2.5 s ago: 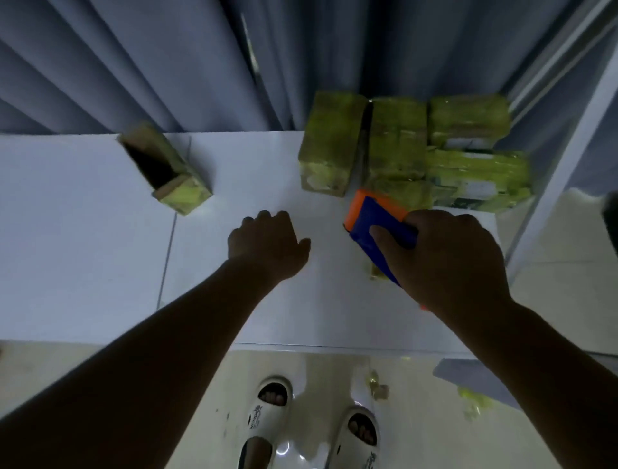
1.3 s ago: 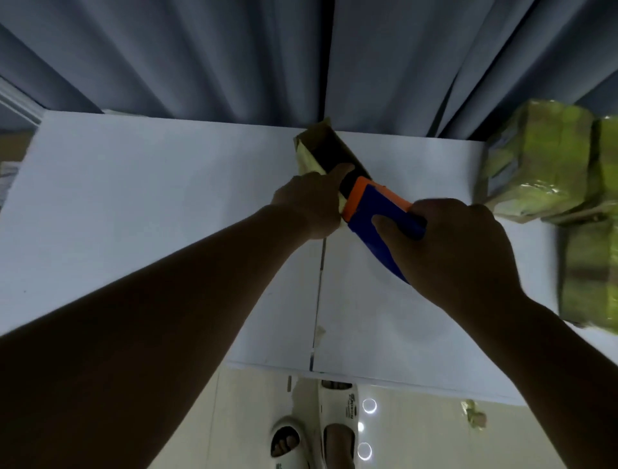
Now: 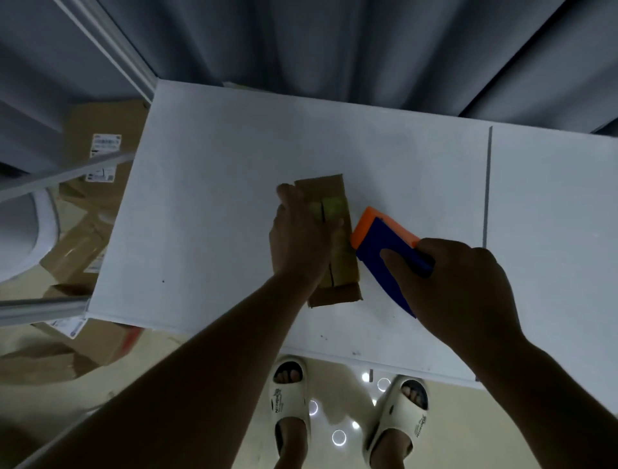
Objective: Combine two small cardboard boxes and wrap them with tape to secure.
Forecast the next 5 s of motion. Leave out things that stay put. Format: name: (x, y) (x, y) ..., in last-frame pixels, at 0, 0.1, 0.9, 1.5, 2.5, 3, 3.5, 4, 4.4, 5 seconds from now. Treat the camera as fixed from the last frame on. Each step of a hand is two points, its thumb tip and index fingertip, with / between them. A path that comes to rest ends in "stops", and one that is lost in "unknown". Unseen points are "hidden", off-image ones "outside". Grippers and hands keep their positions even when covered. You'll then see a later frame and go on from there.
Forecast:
small cardboard box with yellow tape: (326, 240) (327, 240) (340, 253) (338, 251) (345, 256) (347, 252) (351, 262) (357, 250) (362, 253) (370, 255)
blue and orange tape dispenser: (390, 256) (391, 257) (396, 265) (405, 258) (417, 247) (413, 271) (434, 273) (438, 275) (452, 270) (495, 245)
left hand: (335, 212)/(307, 199) (338, 216)/(294, 182) (339, 323)/(325, 208) (343, 273)/(317, 229) (319, 292)/(337, 259) (326, 295)/(319, 278) (339, 296)/(363, 236) (360, 304)/(354, 233) (369, 270)/(330, 214) (364, 270)/(356, 220)
right hand: (386, 253)/(423, 285) (390, 253)/(428, 286) (390, 258)/(418, 286) (412, 239)/(431, 279) (431, 221)/(428, 247) (426, 248)/(424, 277) (451, 257)/(453, 298) (454, 247)/(453, 288) (473, 240)/(462, 269) (524, 216)/(513, 228)

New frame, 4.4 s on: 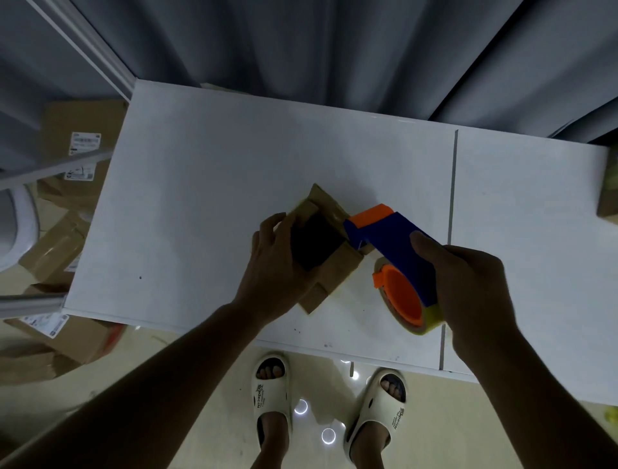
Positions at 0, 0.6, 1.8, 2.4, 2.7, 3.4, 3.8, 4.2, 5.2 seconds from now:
small cardboard box with yellow tape: (322, 247) (332, 249) (333, 257) (335, 266) (330, 273) (320, 270) (327, 271) (330, 269) (333, 267)
blue and orange tape dispenser: (399, 261) (431, 237) (394, 271) (383, 258) (358, 257) (350, 264) (354, 278) (363, 292) (365, 300)
left hand: (329, 264)/(296, 211) (330, 264)/(322, 217) (319, 228)/(324, 203) (316, 235)/(324, 226) (316, 233)/(324, 233) (309, 230)/(324, 223) (323, 237)/(331, 219) (321, 235)/(329, 220) (334, 238)/(327, 226)
right hand: (416, 234)/(408, 261) (454, 211)/(446, 222) (408, 255)/(415, 288) (402, 236)/(393, 258) (373, 235)/(367, 251) (364, 246)/(359, 258) (371, 263)/(364, 276) (379, 281)/(370, 294) (379, 293)/(375, 309)

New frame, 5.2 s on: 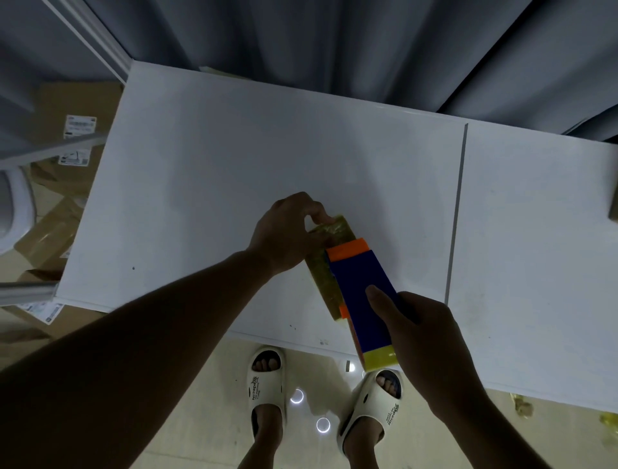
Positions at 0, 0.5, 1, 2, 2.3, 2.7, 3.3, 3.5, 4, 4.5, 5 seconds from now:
small cardboard box with yellow tape: (332, 265) (336, 256) (346, 263) (342, 266) (342, 266) (342, 266) (347, 262) (348, 262) (346, 261) (348, 265) (349, 268)
blue and orange tape dispenser: (364, 302) (368, 330) (374, 348) (415, 337) (397, 326) (390, 328) (405, 364) (402, 360) (394, 355) stops
left hand: (334, 233)/(328, 221) (331, 227)/(324, 217) (336, 237)/(335, 210) (370, 223)/(357, 259) (347, 249)/(345, 250) (306, 196)/(304, 191) (330, 213)/(334, 206) (331, 214)/(331, 211) (326, 215)/(326, 206) (335, 224)/(342, 205) (356, 272)/(356, 220)
right hand: (379, 296)/(374, 311) (385, 333)/(380, 354) (392, 352)/(385, 369) (457, 346)/(428, 332) (427, 320)/(397, 324) (409, 333)/(399, 348) (427, 370)/(418, 382) (417, 363)/(405, 372) (408, 352)/(400, 364) (410, 355)/(399, 362) (407, 354)/(400, 370)

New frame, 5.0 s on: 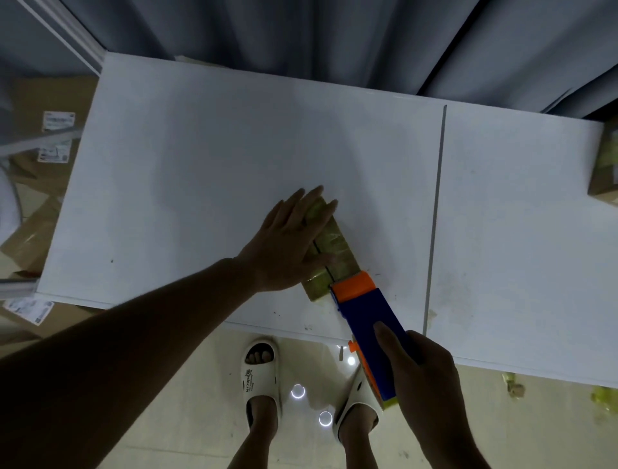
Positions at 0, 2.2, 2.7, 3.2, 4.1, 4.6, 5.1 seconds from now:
small cardboard box with yellow tape: (324, 248) (312, 246) (310, 241) (310, 241) (310, 241) (317, 245) (313, 249)
blue and orange tape dispenser: (370, 336) (421, 325) (403, 330) (382, 337) (384, 358) (364, 346) (358, 350)
left hand: (333, 253)/(333, 202) (322, 237)/(302, 195) (340, 261)/(344, 279) (324, 264)/(331, 273) (358, 212)/(349, 214) (363, 217)/(360, 213) (345, 252)/(354, 247)
right hand: (381, 328)/(377, 347) (462, 315)/(431, 307) unknown

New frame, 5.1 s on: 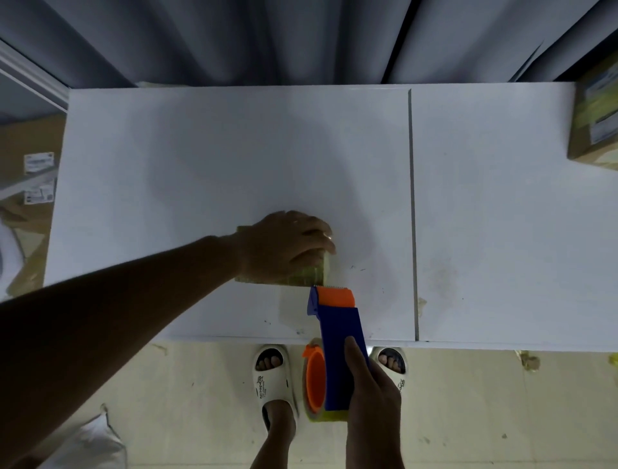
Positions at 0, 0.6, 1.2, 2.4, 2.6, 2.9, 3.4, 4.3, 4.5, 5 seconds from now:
small cardboard box with yellow tape: (284, 257) (282, 257) (281, 258) (278, 266) (275, 266) (275, 274) (267, 279) (235, 276) stops
blue and orange tape dispenser: (337, 352) (347, 377) (344, 325) (356, 365) (365, 360) (404, 348) (383, 341) (297, 363) (297, 352) (340, 314)
left hand: (319, 255)/(330, 247) (318, 254)/(328, 248) (316, 257)/(326, 250) (325, 295)/(330, 287) (329, 282)/(326, 274) (312, 225)/(288, 213) (279, 236)/(261, 229) (254, 300)/(259, 302) (242, 305)/(244, 317) (221, 328)/(227, 329)
right hand: (347, 347)/(334, 348) (358, 359)/(350, 368) (350, 297)/(359, 308) (366, 332)/(364, 360) (378, 333)/(371, 351) (429, 338)/(407, 341) (415, 333)/(389, 326) (305, 359)/(304, 335) (300, 358)/(327, 355) (342, 318)/(372, 318)

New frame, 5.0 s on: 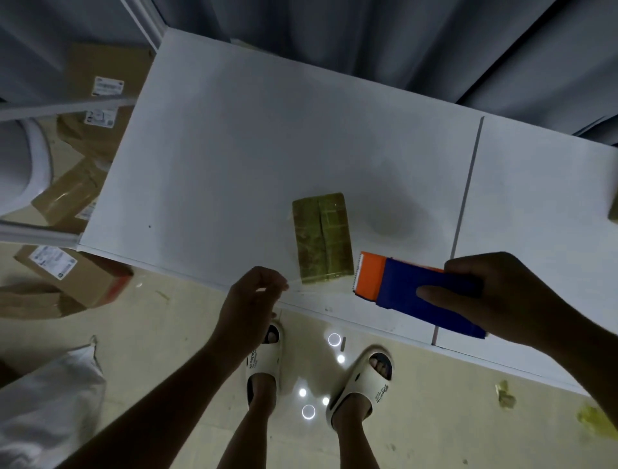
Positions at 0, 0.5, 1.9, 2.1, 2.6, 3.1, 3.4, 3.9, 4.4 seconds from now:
small cardboard box with yellow tape: (323, 238) (323, 238) (328, 229) (329, 230) (337, 228) (344, 221) (342, 220) (347, 227) (348, 228)
blue and orange tape dispenser: (417, 293) (420, 286) (403, 279) (400, 281) (400, 283) (417, 288) (383, 257) (421, 275) (403, 284)
left hand: (276, 284)/(283, 287) (289, 282)/(294, 286) (304, 275)/(305, 279) (298, 272)/(301, 276) (303, 262)/(318, 238) (327, 272)/(343, 189) (322, 274)/(345, 190) (335, 296)/(359, 196) (340, 284)/(360, 210)
right hand: (422, 295)/(446, 304) (421, 287)/(442, 290) (403, 281)/(422, 288) (399, 283)/(421, 291) (395, 279)/(422, 293) (411, 280)/(443, 296) (382, 256)/(409, 256) (413, 262)/(441, 279) (399, 268)/(424, 293)

